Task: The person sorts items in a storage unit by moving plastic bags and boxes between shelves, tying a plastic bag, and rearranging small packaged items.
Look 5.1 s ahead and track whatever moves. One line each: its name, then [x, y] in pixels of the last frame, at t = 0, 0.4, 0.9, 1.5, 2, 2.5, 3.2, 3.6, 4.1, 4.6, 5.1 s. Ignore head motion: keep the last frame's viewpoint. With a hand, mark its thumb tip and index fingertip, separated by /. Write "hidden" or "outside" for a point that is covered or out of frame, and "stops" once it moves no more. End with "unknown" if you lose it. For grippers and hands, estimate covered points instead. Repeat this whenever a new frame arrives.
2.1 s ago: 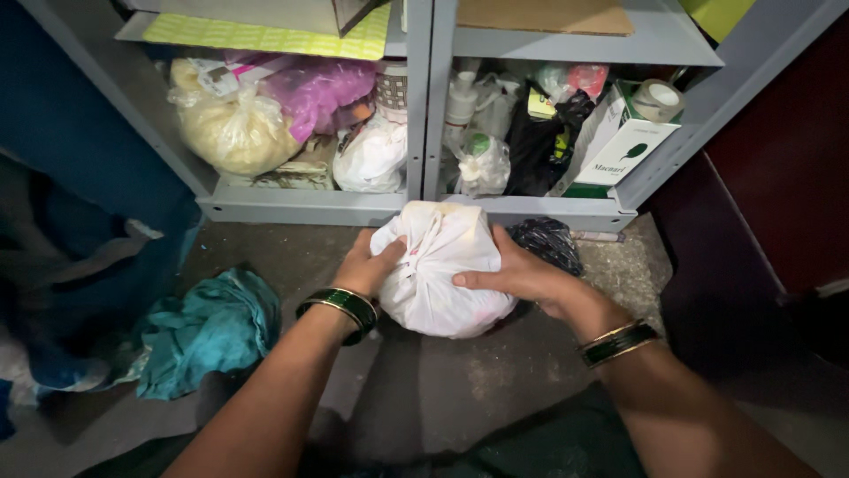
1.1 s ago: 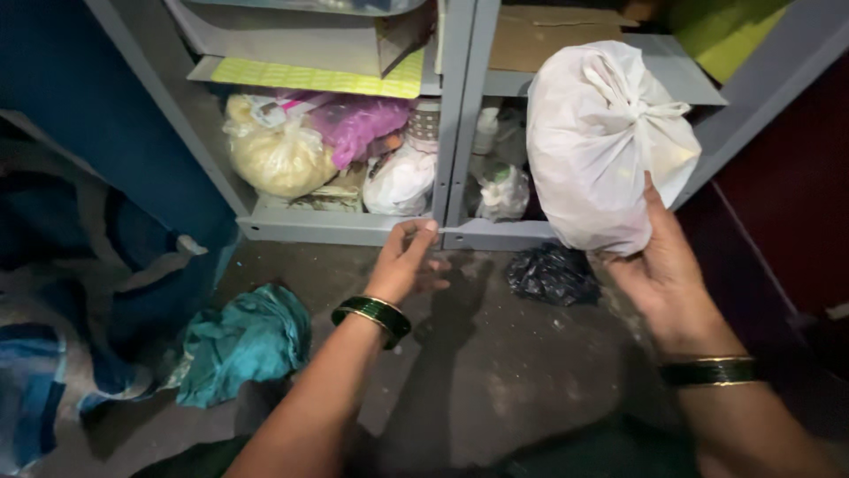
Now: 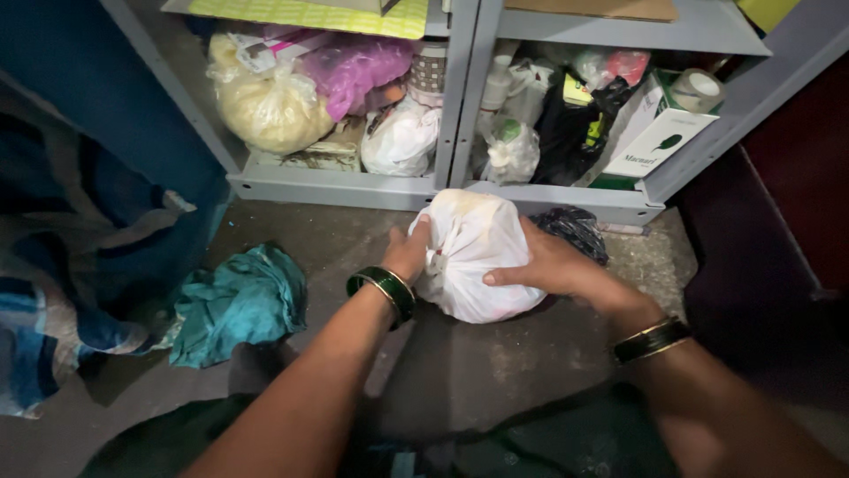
large knotted white plastic bag: [478, 256] [471, 243] [463, 239] [471, 243] [454, 248] [451, 249] [450, 250] [453, 251] [455, 233] [437, 229] [427, 246]
pink translucent plastic bag: [356, 74] [356, 74] [356, 74] [359, 49] [350, 42] [348, 44] [349, 46] [351, 51] [353, 55] [330, 67] [330, 67]
left hand: [426, 216]/[401, 230] [423, 211]/[409, 220] [395, 118]/[349, 61] [379, 103]/[347, 52] [384, 90]/[353, 50] [387, 96]/[384, 52] [385, 91]/[373, 57] [391, 92]/[378, 61] [390, 130]/[394, 82] [404, 150]/[402, 93] [342, 169]/[323, 109]
right hand: [490, 283]/[504, 218] [488, 267]/[513, 204] [484, 259]/[511, 212] [482, 262]/[505, 207] [474, 263]/[487, 207] [471, 272]/[486, 211] [472, 276]/[487, 220] [475, 272]/[486, 216] [490, 257]/[502, 178] [472, 286]/[460, 244] [461, 242]/[454, 220]

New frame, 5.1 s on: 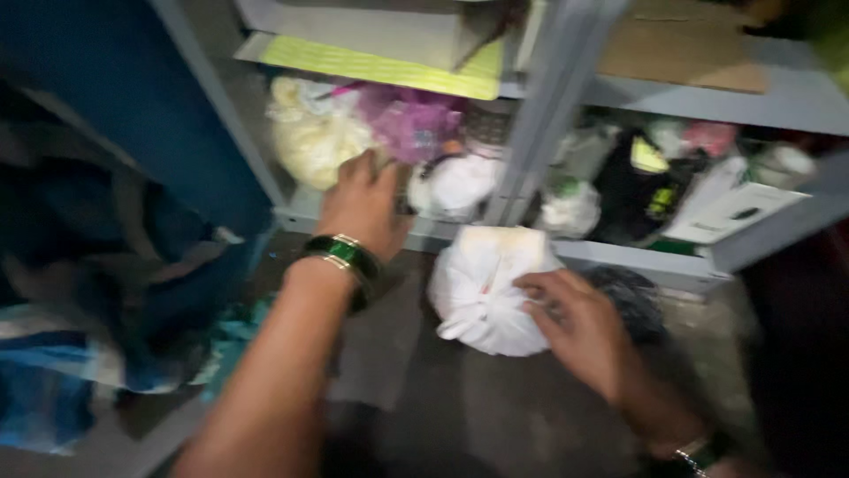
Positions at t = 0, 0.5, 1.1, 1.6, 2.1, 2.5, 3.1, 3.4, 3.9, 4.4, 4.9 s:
pink translucent plastic bag: [409, 122] [409, 122] [409, 122] [409, 122] [409, 122] [388, 129] [409, 147] [438, 175] [446, 259] [482, 273] [529, 303]
left hand: [405, 221]/[391, 161] [407, 207]/[393, 173] [410, 197]/[390, 174] [408, 213]/[387, 163] [397, 198]/[369, 166] [392, 185]/[358, 151] [377, 200]/[356, 147] [416, 173]/[395, 134] [462, 224]/[426, 223] [491, 287]/[483, 216] [529, 259]/[512, 220]
right hand: [527, 309]/[520, 284] [439, 226]/[455, 177] [417, 191]/[442, 130] [419, 192]/[431, 144] [424, 199]/[433, 148] [392, 172]/[414, 112] [398, 180]/[403, 140] [433, 191]/[440, 160] [448, 276]/[444, 247] [511, 270]/[491, 232] [563, 290]/[601, 233]

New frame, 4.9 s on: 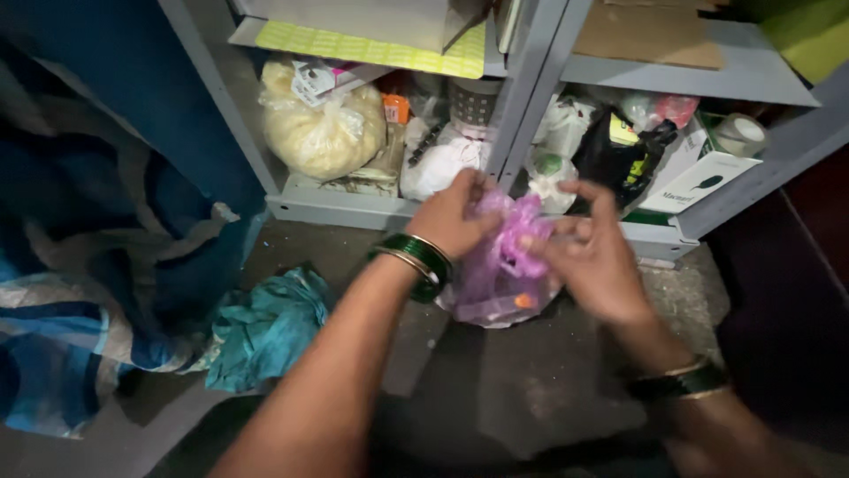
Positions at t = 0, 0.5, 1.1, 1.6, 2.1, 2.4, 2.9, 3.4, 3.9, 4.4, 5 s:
pink translucent plastic bag: [501, 259] [506, 239] [514, 230] [512, 252] [518, 254] [514, 239] [537, 209] [549, 234] [538, 248] [518, 256] [519, 261]
left hand: [500, 219]/[483, 186] [508, 212]/[490, 181] [506, 187]/[494, 158] [495, 211]/[489, 192] [510, 214]/[514, 186] [483, 168]/[477, 163] [474, 141]/[471, 163] [445, 121]/[471, 133] [549, 242]/[528, 207] [530, 220]/[528, 228] [550, 253]/[529, 165]
right hand: [532, 244]/[564, 191] [520, 239]/[520, 188] [539, 216]/[564, 149] [553, 219]/[535, 196] [555, 204]/[550, 200] [567, 205]/[562, 178] [640, 143]/[630, 145] [615, 177]/[588, 173] [572, 208]/[560, 180] [535, 244]/[539, 224] [546, 235]/[523, 230]

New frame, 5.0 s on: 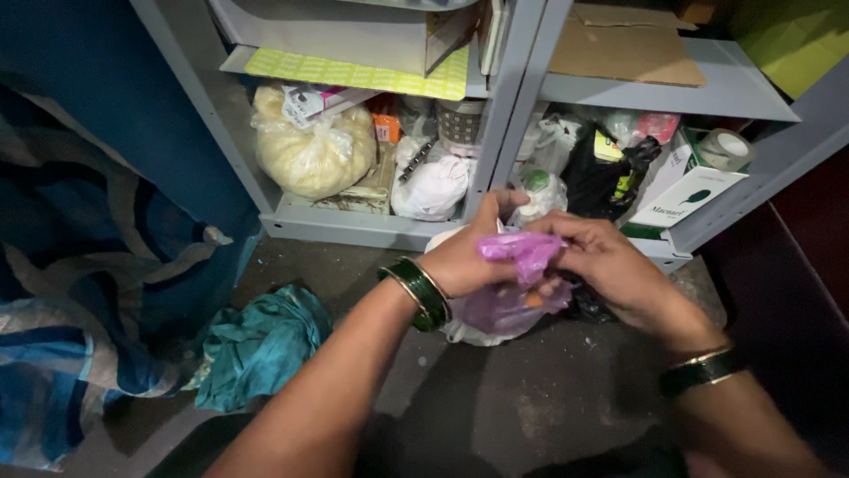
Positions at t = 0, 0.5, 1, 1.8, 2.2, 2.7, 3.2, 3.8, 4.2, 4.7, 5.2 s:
pink translucent plastic bag: [515, 281] [517, 283] [512, 276] [510, 264] [521, 263] [540, 283] [532, 249] [538, 264] [540, 263] [543, 276] [482, 286]
left hand: [545, 274]/[524, 186] [516, 277]/[518, 209] [518, 240]/[524, 189] [513, 259]/[513, 172] [526, 239]/[517, 192] [536, 237]/[553, 201] [555, 318]/[580, 285] [581, 245]/[568, 257] [624, 331]/[632, 323] [550, 310]/[567, 294] [455, 247]/[462, 239]
right hand: [542, 256]/[518, 251] [537, 266]/[526, 244] [528, 257]/[535, 238] [540, 234]/[554, 234] [535, 230]/[532, 212] [565, 224]/[564, 218] [564, 252]/[559, 248] [586, 198]/[590, 211] [556, 245]/[551, 251] [570, 219]/[562, 236] [513, 289]/[528, 311]

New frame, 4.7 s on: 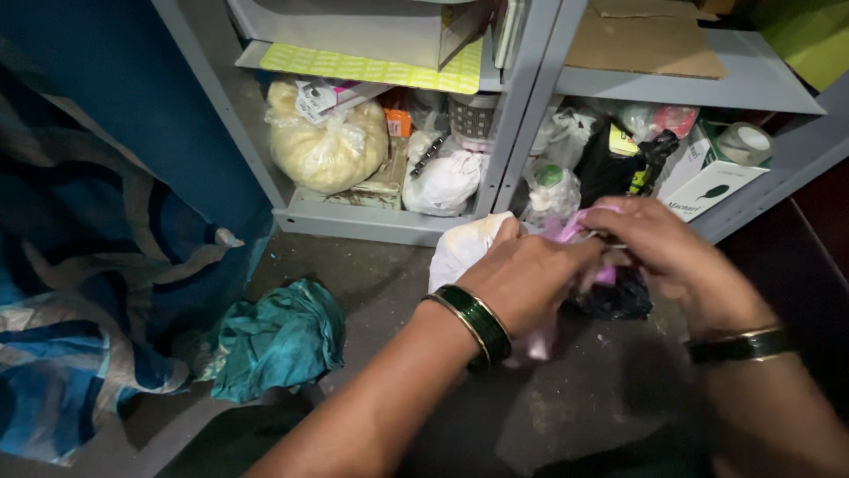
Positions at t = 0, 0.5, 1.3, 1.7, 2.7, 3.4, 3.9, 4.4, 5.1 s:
pink translucent plastic bag: [557, 272] [494, 283] [494, 276] [528, 308] [523, 310] [549, 286] [552, 302] [536, 289] [543, 308]
left hand: [565, 307]/[582, 291] [467, 243]/[474, 236] [486, 183]/[474, 164] [538, 282]/[530, 244] [527, 265]/[534, 232] [535, 238]/[549, 206] [552, 251]/[542, 219] [536, 245]/[504, 229] [530, 250]/[535, 217]
right hand: [584, 215]/[576, 233] [526, 286]/[541, 308] [580, 233]/[573, 230] [571, 218]/[567, 213] [562, 256]/[548, 248] [558, 229]/[548, 202] [560, 233]/[546, 228] [552, 225]/[538, 231] [557, 236]/[553, 220]

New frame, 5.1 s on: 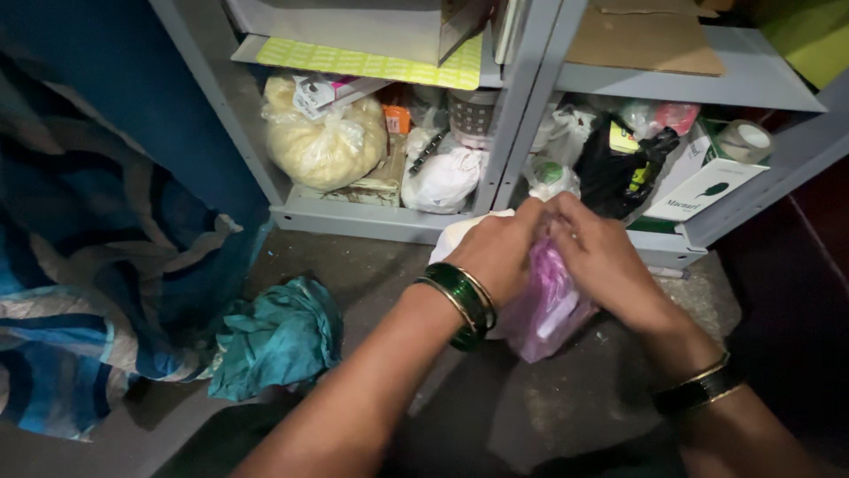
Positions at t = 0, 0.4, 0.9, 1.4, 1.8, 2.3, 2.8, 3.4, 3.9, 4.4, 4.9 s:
pink translucent plastic bag: [544, 303] [548, 321] [521, 268] [546, 255] [544, 229] [526, 204] [565, 205] [553, 243] [567, 237] [581, 229] [572, 234]
left hand: [531, 245]/[536, 211] [542, 269]/[541, 260] [506, 219]/[511, 205] [523, 253]/[503, 221] [530, 218]/[513, 189] [491, 183]/[485, 185] [495, 249]/[483, 227] [470, 319]/[470, 262] [470, 327]/[476, 269] [431, 262]/[432, 223] [432, 243]/[423, 209]
right hand: [558, 230]/[554, 215] [548, 244]/[553, 236] [544, 247]/[530, 185] [565, 226]/[575, 215] [571, 198]/[548, 205] [530, 220]/[528, 186] [567, 225]/[592, 196] [545, 273]/[599, 241] [550, 263]/[609, 231] [586, 238]/[591, 227] [582, 236]/[593, 233]

